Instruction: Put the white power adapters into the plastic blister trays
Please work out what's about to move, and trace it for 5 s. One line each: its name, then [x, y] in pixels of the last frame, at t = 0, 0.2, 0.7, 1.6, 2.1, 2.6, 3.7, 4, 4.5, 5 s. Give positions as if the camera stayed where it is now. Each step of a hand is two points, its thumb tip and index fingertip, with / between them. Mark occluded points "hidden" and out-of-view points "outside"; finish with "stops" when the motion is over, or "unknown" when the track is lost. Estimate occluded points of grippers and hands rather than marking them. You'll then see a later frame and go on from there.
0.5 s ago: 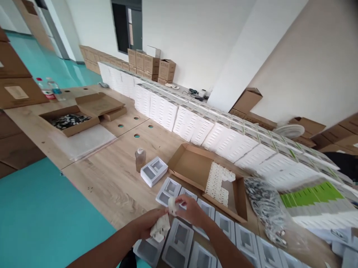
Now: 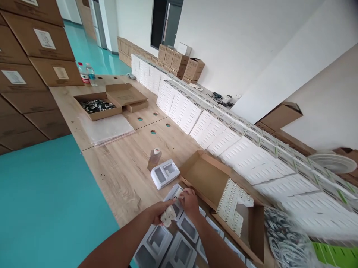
white power adapter: hidden [176, 216] [196, 209] stops
white power adapter: [167, 219] [169, 221] [185, 233] [215, 229] stops
left hand: [175, 196]/[174, 210] [181, 199]/[182, 215] [196, 211]/[193, 225] [215, 264]/[214, 250] [180, 250]/[178, 249] [174, 235]/[172, 236] outside outside outside outside
right hand: [182, 198]/[181, 198] [182, 212]/[181, 210] [200, 217]/[196, 207] [219, 238]/[215, 228] [239, 219]/[241, 210] [252, 223]/[252, 215] outside/[243, 255] outside/[241, 257] outside outside

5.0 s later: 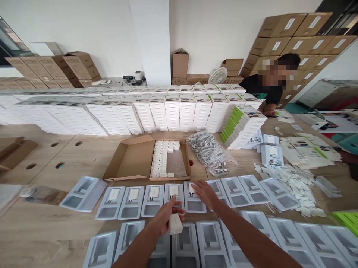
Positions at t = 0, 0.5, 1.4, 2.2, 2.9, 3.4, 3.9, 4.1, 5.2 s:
white power adapter: [176, 224] [174, 226] [204, 198] [213, 186] stops
left hand: [174, 194]/[182, 203] [172, 195]/[180, 205] [173, 198]/[178, 201] [129, 219]/[119, 213] unknown
right hand: [196, 191]/[190, 186] [195, 192]/[190, 187] [211, 204]/[205, 197] [218, 189]/[211, 184] [184, 156]/[182, 149] [172, 153]/[172, 146] [164, 161]/[163, 147] [146, 205]/[141, 182] outside

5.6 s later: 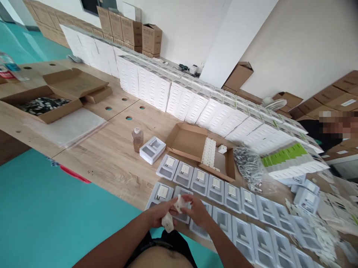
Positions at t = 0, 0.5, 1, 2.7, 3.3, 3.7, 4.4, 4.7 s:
white power adapter: [179, 204] [183, 196] [184, 193] stops
white power adapter: [168, 222] [171, 219] [204, 209] hidden [205, 205] stops
white power adapter: hidden hidden hidden [230, 146] [212, 216] [231, 221] [223, 214] [223, 214]
white power adapter: hidden hidden hidden [233, 148] [215, 222] [229, 238] [258, 241] [253, 227]
left hand: [176, 198]/[179, 211] [181, 197]/[182, 208] [200, 217]/[198, 215] unknown
right hand: [182, 210]/[180, 199] [185, 204]/[182, 199] [208, 216]/[205, 206] [234, 151]/[233, 145] [216, 234]/[217, 213] [236, 231]/[234, 219] [262, 247]/[258, 237] [254, 235]/[250, 225]

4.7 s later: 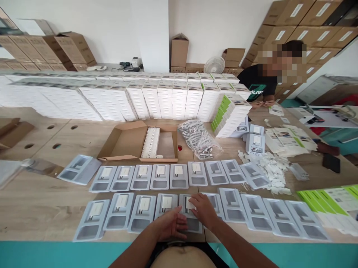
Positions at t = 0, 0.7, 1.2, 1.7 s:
white power adapter: [159, 157] [158, 157] [156, 162] [203, 189]
left hand: [180, 203]/[185, 219] [135, 212]/[149, 213] [139, 192]/[151, 192] [203, 181]/[206, 185]
right hand: [193, 209]/[188, 202] [157, 156]/[157, 154] [158, 164]/[157, 162] [210, 189]/[205, 181]

